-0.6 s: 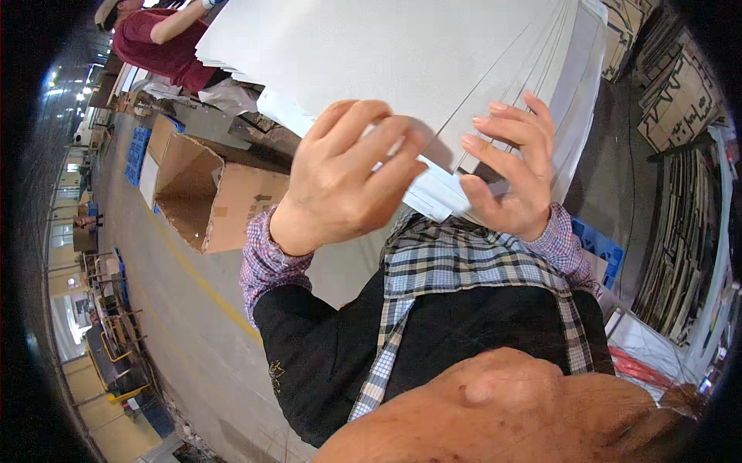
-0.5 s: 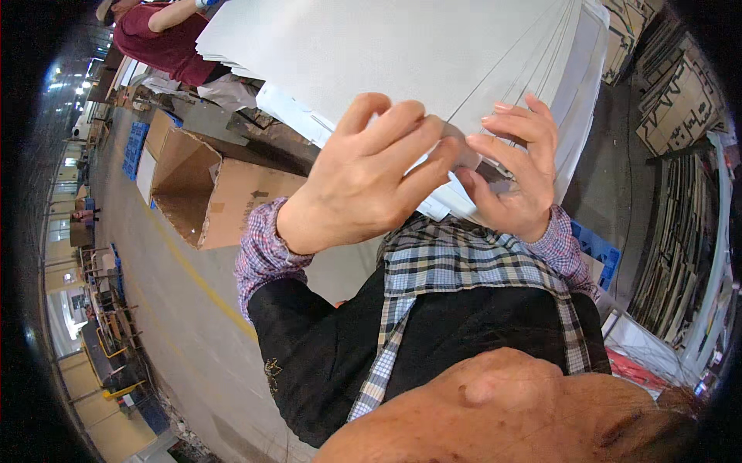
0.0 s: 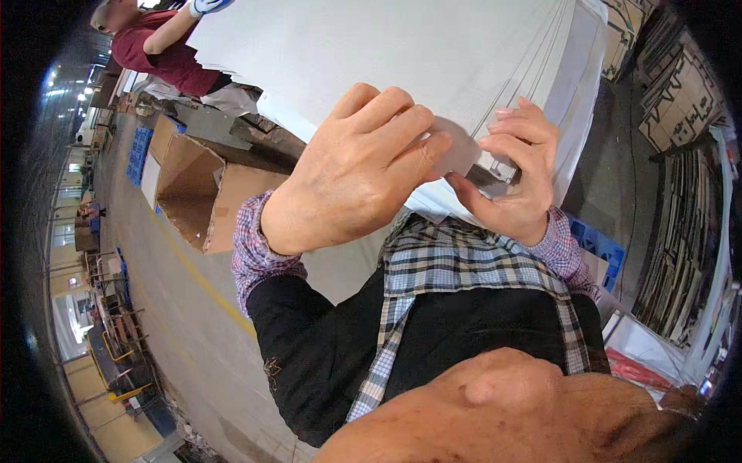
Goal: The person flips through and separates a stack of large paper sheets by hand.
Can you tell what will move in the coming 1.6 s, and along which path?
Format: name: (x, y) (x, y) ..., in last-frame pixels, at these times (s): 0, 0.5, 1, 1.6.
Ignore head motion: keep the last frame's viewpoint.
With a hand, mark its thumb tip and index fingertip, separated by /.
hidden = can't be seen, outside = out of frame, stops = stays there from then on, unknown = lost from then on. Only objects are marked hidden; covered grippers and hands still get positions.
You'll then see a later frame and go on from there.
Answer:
left hand: (416, 175)/(445, 144) (415, 173)/(444, 144) (428, 156)/(447, 131) (413, 168)/(430, 144)
right hand: (450, 172)/(475, 143) (442, 182)/(470, 145) (439, 181)/(455, 152) (467, 171)/(470, 143)

